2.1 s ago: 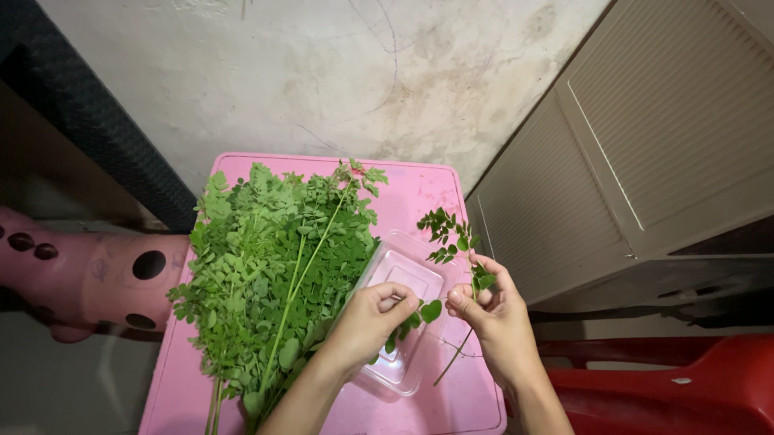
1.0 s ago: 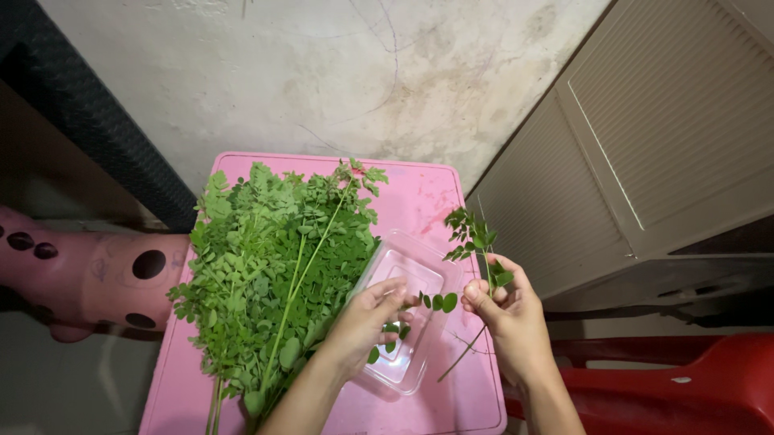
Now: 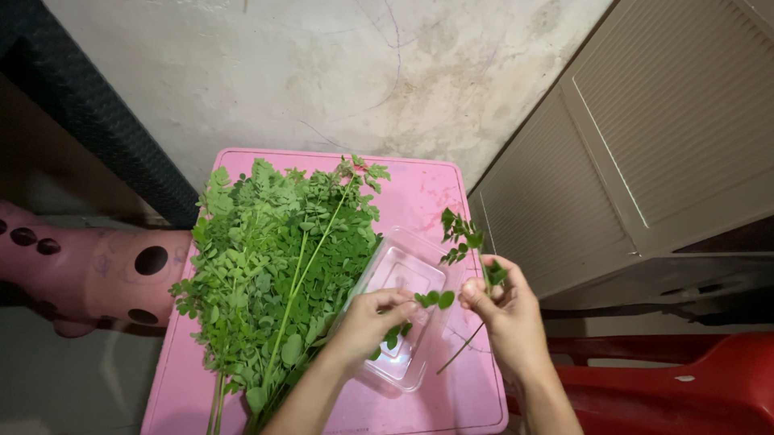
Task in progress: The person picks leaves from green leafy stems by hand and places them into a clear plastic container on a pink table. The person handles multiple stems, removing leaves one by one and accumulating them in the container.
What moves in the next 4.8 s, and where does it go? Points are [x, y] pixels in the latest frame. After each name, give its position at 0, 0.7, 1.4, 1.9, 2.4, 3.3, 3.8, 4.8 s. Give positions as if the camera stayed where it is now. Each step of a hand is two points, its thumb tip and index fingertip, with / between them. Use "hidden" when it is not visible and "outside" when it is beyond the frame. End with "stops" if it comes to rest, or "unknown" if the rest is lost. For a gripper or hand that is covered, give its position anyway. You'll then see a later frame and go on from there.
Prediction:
small green leafy sprig: [480, 278] [472, 276] [464, 279] [429, 299] [408, 268] [457, 322] [448, 332] [456, 327]
left hand: [415, 308]/[422, 306] [411, 307]/[413, 308] [424, 317]/[425, 308] [414, 286]/[422, 294] [398, 269]/[405, 272] [439, 306]/[435, 295] [427, 305]/[428, 310] [418, 305]/[418, 307]
right hand: [468, 285]/[480, 260] [460, 283]/[470, 254] [448, 292]/[466, 254] [416, 317]/[439, 257] [459, 284]/[470, 277] [455, 294]/[443, 287] [441, 305]/[432, 311] [450, 298]/[445, 317]

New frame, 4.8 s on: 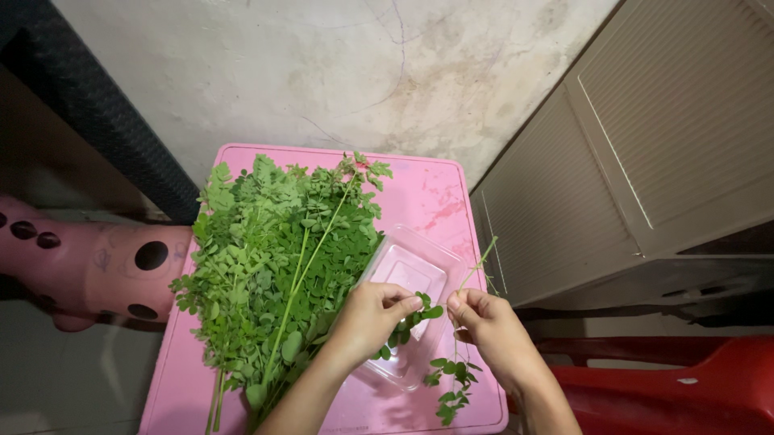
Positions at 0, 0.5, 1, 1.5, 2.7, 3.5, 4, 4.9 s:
small green leafy sprig: [456, 326] [458, 326] [466, 321] [465, 321] [456, 326] [463, 320] [437, 317] [454, 283]
left hand: [418, 304]/[418, 306] [408, 283]/[402, 274] [405, 294]/[402, 290] [412, 310]/[413, 305] [432, 307]/[432, 297] [419, 303]/[416, 306] [429, 301]/[426, 301] [431, 299]/[432, 300]
right hand: [451, 297]/[445, 316] [456, 293]/[451, 312] [467, 287]/[464, 306] [465, 287]/[462, 306] [455, 289]/[452, 308] [465, 282]/[462, 303] [444, 288]/[444, 303] [466, 270]/[460, 268]

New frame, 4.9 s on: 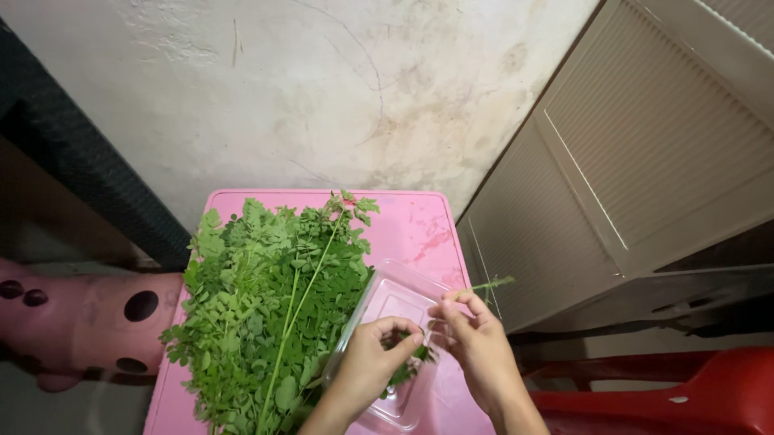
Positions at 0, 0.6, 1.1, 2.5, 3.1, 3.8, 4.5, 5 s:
small green leafy sprig: [440, 320] [432, 332] [433, 336] [443, 333] [444, 334] [438, 335] [433, 341] [435, 343]
left hand: [419, 338]/[420, 338] [413, 330]/[417, 326] [404, 322]/[414, 330] [405, 343]/[408, 343] [416, 345]/[413, 342] [418, 345]/[419, 334] [415, 349]/[419, 334] [407, 341]/[406, 322]
right hand: [450, 307]/[445, 305] [427, 333]/[432, 299] [432, 330]/[440, 299] [440, 323]/[449, 295] [443, 323]/[451, 296] [433, 326]/[442, 298] [429, 329]/[439, 303] [437, 325]/[450, 303]

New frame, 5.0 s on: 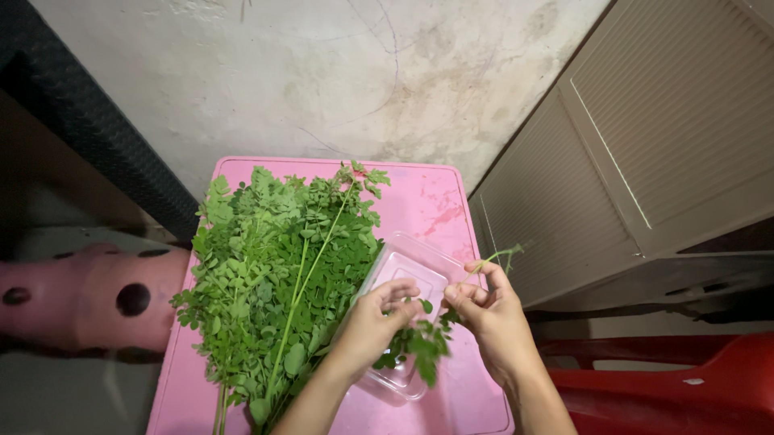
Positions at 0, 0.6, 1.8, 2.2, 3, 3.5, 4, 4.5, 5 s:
small green leafy sprig: [447, 309] [442, 294] [437, 290] [445, 286] [443, 290] [441, 290] [443, 287] [411, 296] [425, 302]
left hand: [419, 307]/[418, 288] [416, 290]/[409, 285] [428, 301]/[423, 297] [413, 298]/[413, 290] [423, 298]/[421, 292] [428, 305]/[424, 300] [425, 298]/[432, 305] [407, 280]/[411, 294] [423, 289]/[425, 304]
right hand: [451, 292]/[464, 271] [457, 287]/[469, 277] [446, 287]/[470, 268] [460, 279]/[482, 262] [449, 282]/[472, 264] [448, 284]/[471, 265] [455, 279]/[478, 258] [441, 319]/[454, 342] [430, 310]/[430, 317]

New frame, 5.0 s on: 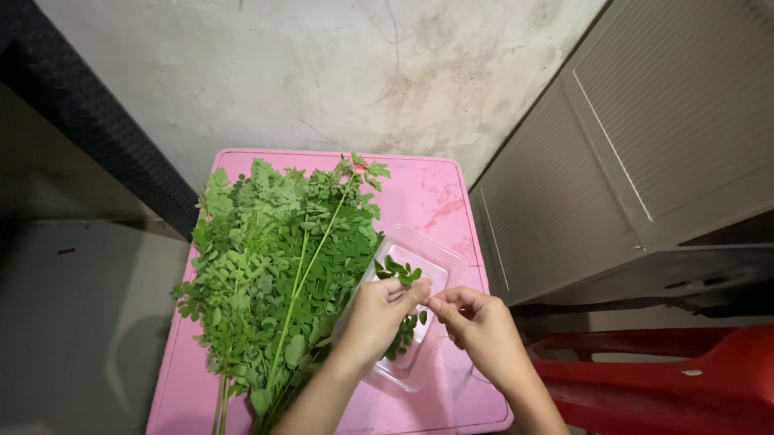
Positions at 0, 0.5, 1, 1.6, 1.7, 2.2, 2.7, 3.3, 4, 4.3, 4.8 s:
small green leafy sprig: [428, 297] [451, 294] [452, 293] [454, 294] [455, 293] [458, 291] [468, 285] [454, 288] [455, 288] [441, 296] [444, 289]
left hand: [427, 284]/[428, 300] [419, 297]/[424, 291] [417, 295]/[423, 288] [425, 302]/[425, 299] [422, 298]/[424, 298] [427, 305]/[423, 300] [424, 314]/[420, 310] [427, 304]/[419, 298] [425, 303]/[417, 290] [432, 307]/[426, 298] [397, 277]/[408, 278]
right hand: [433, 306]/[433, 313] [454, 288]/[448, 301] [455, 289]/[446, 304] [453, 287]/[448, 305] [458, 286]/[451, 301] [458, 283]/[454, 299] [471, 276]/[464, 291] [456, 277]/[454, 295] [455, 278]/[451, 293] [443, 289]/[439, 296] [451, 282]/[436, 291]

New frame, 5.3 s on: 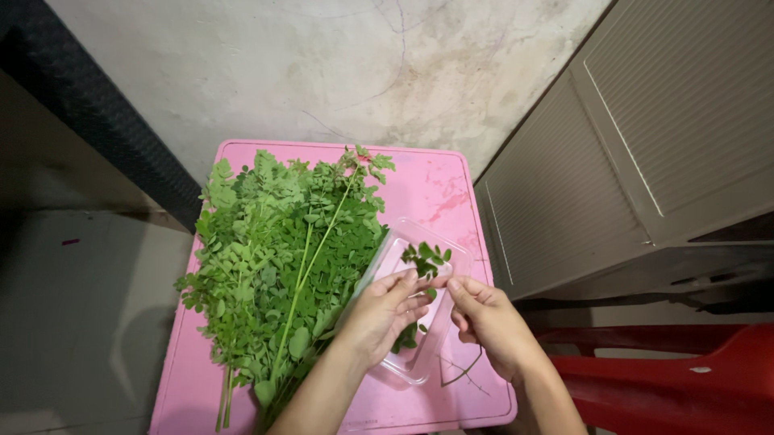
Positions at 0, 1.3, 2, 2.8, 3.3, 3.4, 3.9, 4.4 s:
small green leafy sprig: [452, 290] [455, 291] [469, 282] [494, 298] [468, 304] [466, 303] [464, 307] [483, 301]
left hand: [411, 273]/[424, 277] [439, 287]/[444, 279] [418, 283]/[424, 282] [403, 322]/[405, 319] [410, 300]/[412, 286] [401, 300]/[402, 285] [420, 306]/[425, 286] [423, 310]/[415, 274]
right hand: [453, 284]/[434, 291] [455, 278]/[447, 295] [468, 271]/[463, 284] [485, 277]/[475, 279] [442, 298]/[440, 293] [443, 301]/[443, 295] [441, 294]/[437, 302] [463, 280]/[457, 286]

